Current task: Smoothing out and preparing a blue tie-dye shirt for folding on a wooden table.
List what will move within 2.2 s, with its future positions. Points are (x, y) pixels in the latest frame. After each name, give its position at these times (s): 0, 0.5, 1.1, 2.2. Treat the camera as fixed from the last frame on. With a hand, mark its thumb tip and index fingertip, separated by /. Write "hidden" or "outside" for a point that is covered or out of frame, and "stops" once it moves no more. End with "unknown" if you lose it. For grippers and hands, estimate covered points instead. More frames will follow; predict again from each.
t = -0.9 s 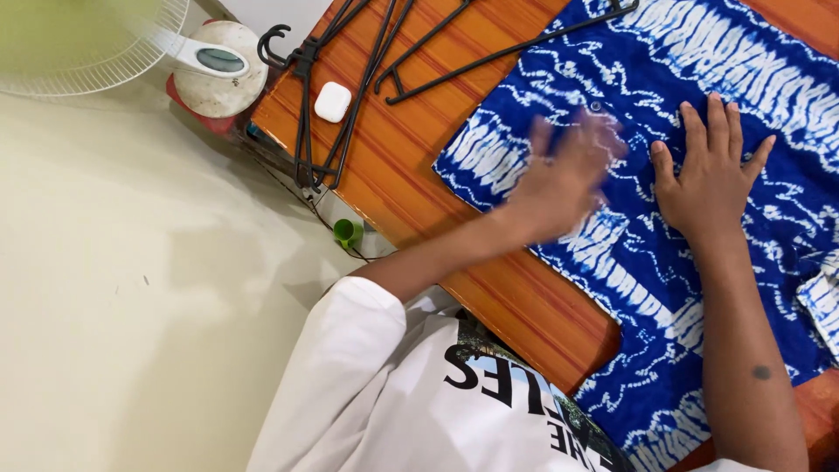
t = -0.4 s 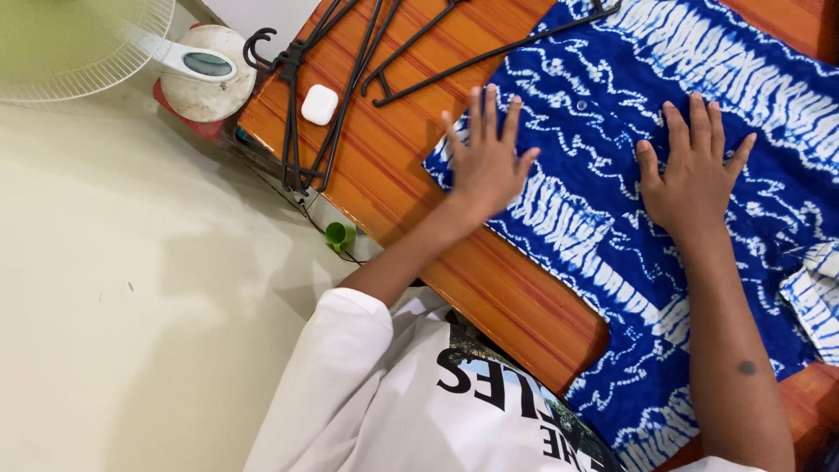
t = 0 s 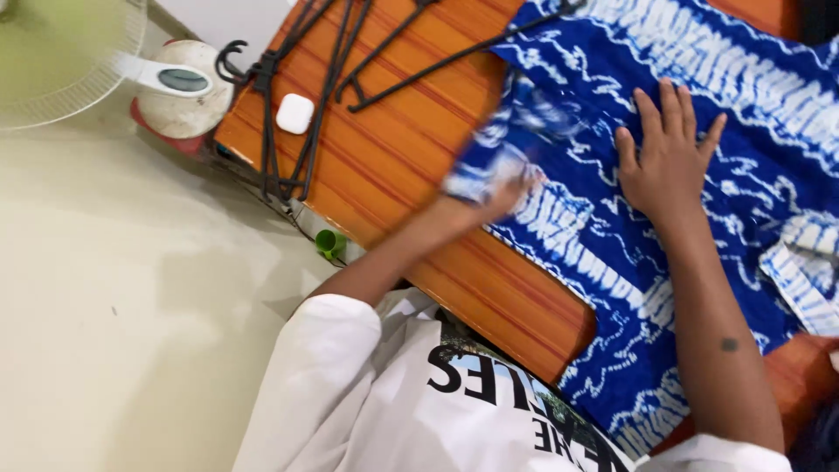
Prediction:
blue tie-dye shirt: (659, 184) (669, 187) stops
left hand: (542, 181)/(542, 141) (609, 194)/(624, 133) (590, 196)/(616, 139) (580, 130)/(555, 54)

